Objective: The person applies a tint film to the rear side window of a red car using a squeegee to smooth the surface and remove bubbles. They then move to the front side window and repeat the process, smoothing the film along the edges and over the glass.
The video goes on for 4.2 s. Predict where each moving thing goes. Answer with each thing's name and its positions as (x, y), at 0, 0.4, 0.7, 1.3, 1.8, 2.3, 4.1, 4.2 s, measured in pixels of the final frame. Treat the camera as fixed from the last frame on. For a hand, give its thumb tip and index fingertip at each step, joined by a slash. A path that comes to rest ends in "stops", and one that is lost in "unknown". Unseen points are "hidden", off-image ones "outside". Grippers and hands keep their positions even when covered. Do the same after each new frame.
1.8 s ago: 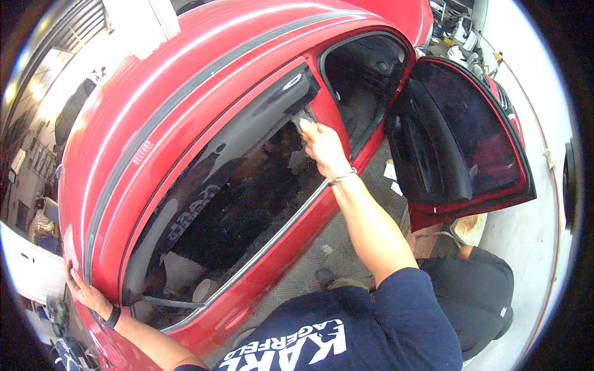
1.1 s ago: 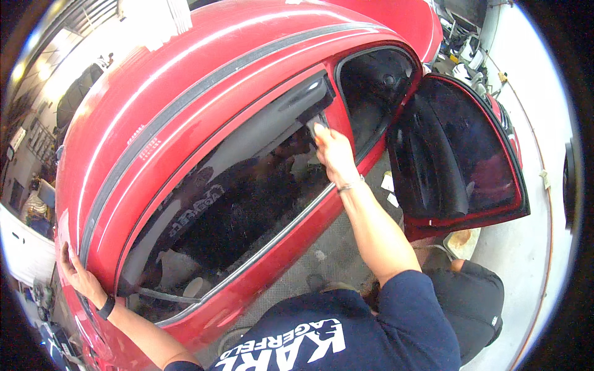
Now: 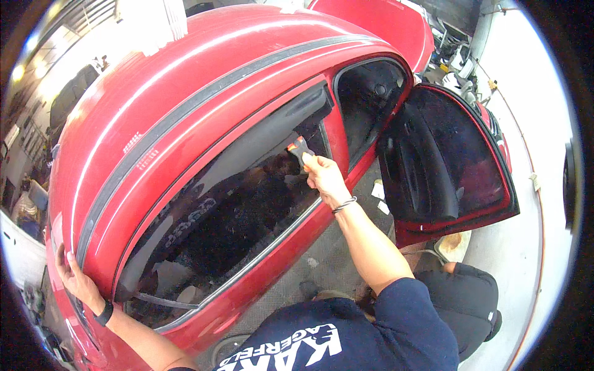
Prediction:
black and orange scraper: (301, 150) (300, 151) (293, 154) (283, 150) (285, 166) (280, 163) (267, 174) (264, 172)
right hand: (303, 153)/(305, 166) (306, 153)/(310, 169) (296, 156)/(300, 171) (280, 146)/(283, 161) (287, 169)/(291, 184) (281, 164)/(285, 178) (264, 174)/(270, 187) (259, 170)/(265, 185)

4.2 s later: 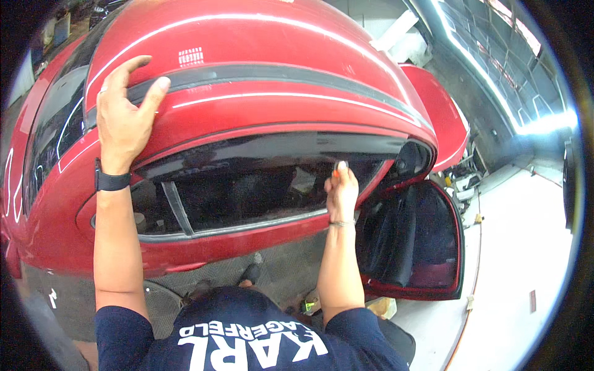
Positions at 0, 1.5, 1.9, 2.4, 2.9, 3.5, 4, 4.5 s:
black and orange scraper: (341, 169) (316, 169) (311, 167) (308, 176) (305, 177) (293, 176) (288, 182) (282, 174)
left hand: (157, 80)/(142, 58) (157, 83)/(144, 62) (157, 86)/(144, 64) (165, 86)/(152, 64) (170, 84)/(156, 62) (170, 85)/(155, 63) (177, 85)/(161, 62) (171, 84)/(155, 62)
right hand: (339, 165)/(333, 176) (317, 167)/(311, 178) (314, 166)/(307, 179) (308, 180)/(303, 192) (307, 178)/(301, 190) (294, 179)/(289, 191) (291, 185)/(285, 196) (282, 171)/(275, 182)

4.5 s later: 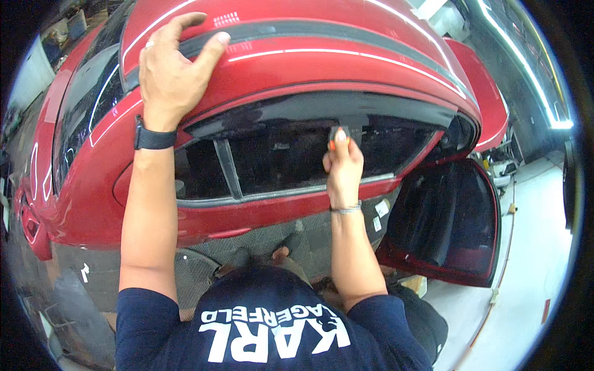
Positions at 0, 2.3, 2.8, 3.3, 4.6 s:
black and orange scraper: (339, 136) (318, 122) (301, 126) (286, 139) (260, 149)
right hand: (340, 133)/(331, 144) (317, 123)/(309, 137) (304, 134)/(299, 147) (290, 145)/(288, 157) (262, 157)/(259, 172)

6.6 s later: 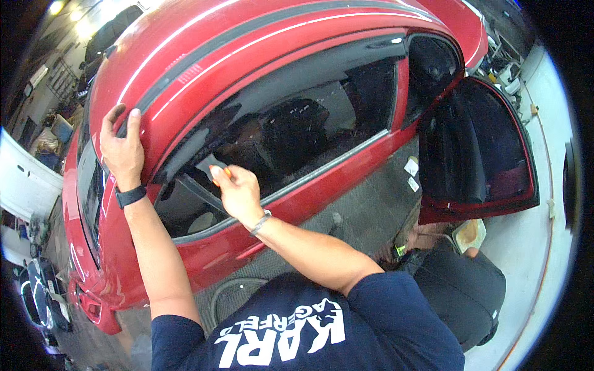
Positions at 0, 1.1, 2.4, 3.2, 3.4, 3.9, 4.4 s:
black and orange scraper: (213, 167) (216, 168) (219, 173) (224, 153) (231, 158) (238, 141) (250, 143)
right hand: (217, 170)/(224, 187) (220, 171)/(225, 187) (224, 176)/(231, 190) (227, 154)/(230, 171) (234, 163)/(235, 177) (240, 142)/(242, 160) (252, 146)/(253, 162)

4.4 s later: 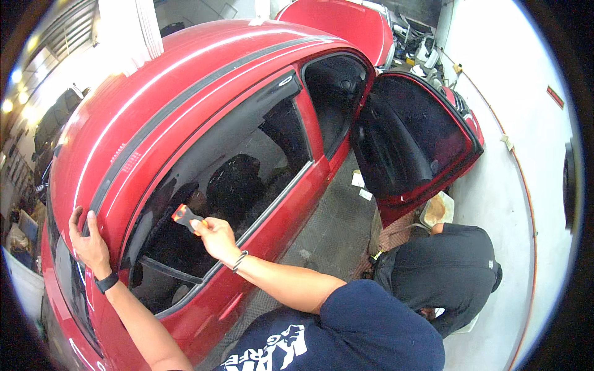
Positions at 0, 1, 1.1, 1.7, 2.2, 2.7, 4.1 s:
black and orange scraper: (187, 218) (198, 201) (198, 196) (209, 190) (218, 173) (228, 166) (353, 198)
left hand: (86, 213)/(77, 208) (87, 214)/(78, 209) (87, 214)/(77, 208) (87, 212)/(78, 207) (87, 215)/(77, 210) (87, 214)/(77, 209) (448, 147)/(460, 126)
right hand: (189, 220)/(195, 233) (196, 199)/(201, 212) (195, 193)/(199, 207) (211, 190)/(213, 203) (216, 169)/(218, 183) (232, 164)/(233, 178) (354, 201)/(349, 209)

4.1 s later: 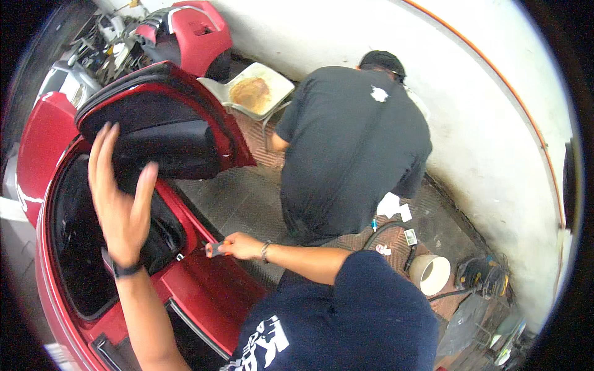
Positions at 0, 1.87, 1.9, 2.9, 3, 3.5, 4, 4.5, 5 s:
black and orange scraper: (215, 249) (193, 203) (190, 203) (165, 191) (158, 189) (150, 157) (143, 155) (118, 135) (116, 125)
red front car door: (167, 125) (122, 230) stops
left hand: (149, 168)/(114, 129) (92, 344)/(78, 352) (95, 345)/(81, 353) (170, 206)/(174, 201) (163, 198)/(169, 193) (153, 155)/(160, 156) (141, 155)/(147, 153) (118, 132)/(120, 135) (115, 124)/(117, 128)
right hand: (219, 251)/(227, 255) (198, 200)/(209, 202) (196, 199)/(207, 201) (171, 187)/(176, 192) (163, 183)/(171, 187) (153, 160)/(155, 154) (153, 129)/(159, 128) (147, 113)/(151, 109) (162, 93)/(166, 89)

